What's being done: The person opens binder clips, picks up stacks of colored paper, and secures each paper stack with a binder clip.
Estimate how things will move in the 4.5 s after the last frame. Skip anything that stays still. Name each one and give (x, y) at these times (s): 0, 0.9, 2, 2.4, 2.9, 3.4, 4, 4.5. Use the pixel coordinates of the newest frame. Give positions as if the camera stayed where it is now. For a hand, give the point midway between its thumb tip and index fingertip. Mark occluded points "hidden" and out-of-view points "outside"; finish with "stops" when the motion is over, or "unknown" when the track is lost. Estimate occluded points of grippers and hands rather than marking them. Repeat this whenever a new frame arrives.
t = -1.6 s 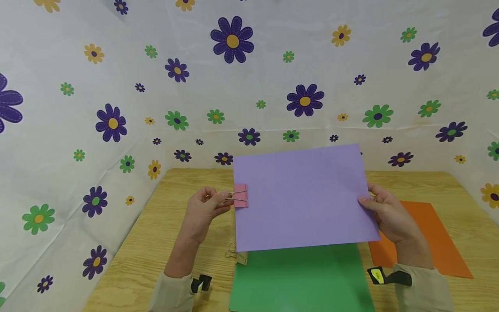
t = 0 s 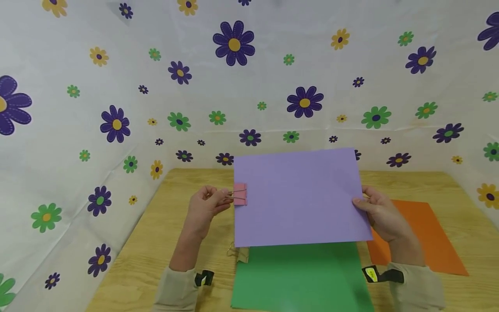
pink binder clip: (240, 194) (243, 191) (253, 192) (256, 194) (253, 194) (252, 192) stops
left hand: (217, 190) (224, 185) (240, 182) (244, 185) (237, 184) (236, 183) (240, 183) (236, 185)
right hand: (335, 191) (333, 192) (331, 195) (330, 201) (329, 202) stops

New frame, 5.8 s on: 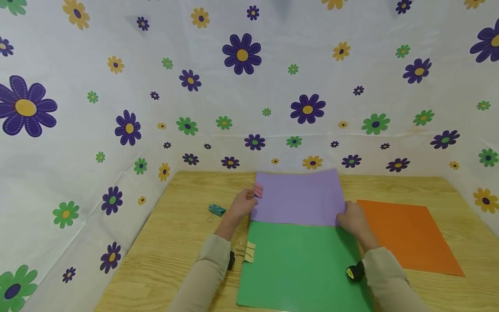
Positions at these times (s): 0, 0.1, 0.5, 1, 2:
right hand: (329, 210) (329, 211) (330, 212) (330, 208) (343, 201)

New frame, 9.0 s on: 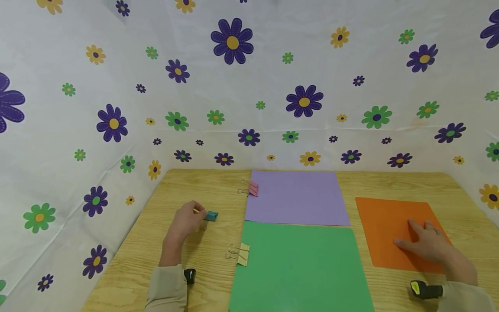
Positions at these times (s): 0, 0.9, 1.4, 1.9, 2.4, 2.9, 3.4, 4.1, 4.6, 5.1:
teal binder clip: (211, 216) (210, 214) (212, 218) (212, 223) (210, 221) (211, 213) (212, 206) (213, 197) (213, 191) (217, 188)
left hand: (200, 209) (198, 211) (202, 211) (204, 214) (203, 210) (202, 203) (199, 200) (199, 193) (199, 190) (201, 188)

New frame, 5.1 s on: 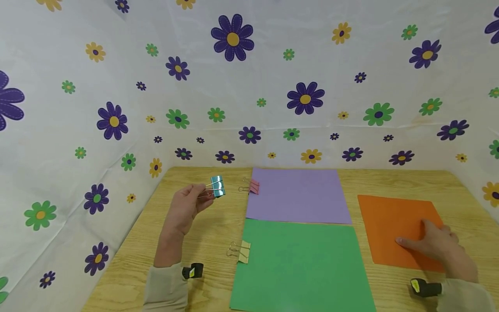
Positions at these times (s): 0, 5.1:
orange paper stack: (407, 231) (410, 218)
right hand: (393, 226) (431, 222)

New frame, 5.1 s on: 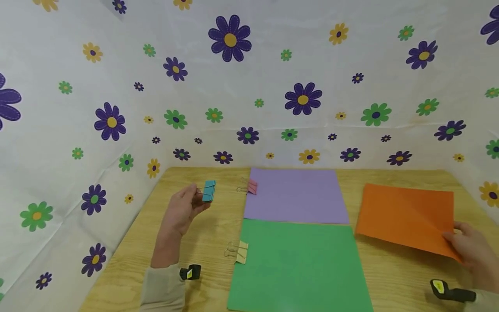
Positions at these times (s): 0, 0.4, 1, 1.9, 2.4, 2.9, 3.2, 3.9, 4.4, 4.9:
teal binder clip: (209, 191) (206, 192) (209, 186) (219, 186) (220, 184) (223, 182) (230, 185) (235, 187) stops
orange paper stack: (408, 218) (409, 210) (398, 205) (382, 198) (375, 197) (369, 198) (365, 199) (361, 199) (367, 194) (366, 190)
left hand: (195, 187) (191, 188) (196, 188) (203, 186) (207, 186) (213, 189) (219, 191) stops
right hand: (429, 222) (429, 213) (419, 205) (401, 199) (394, 197) (387, 195) (383, 194) (380, 194) (390, 189) (386, 189)

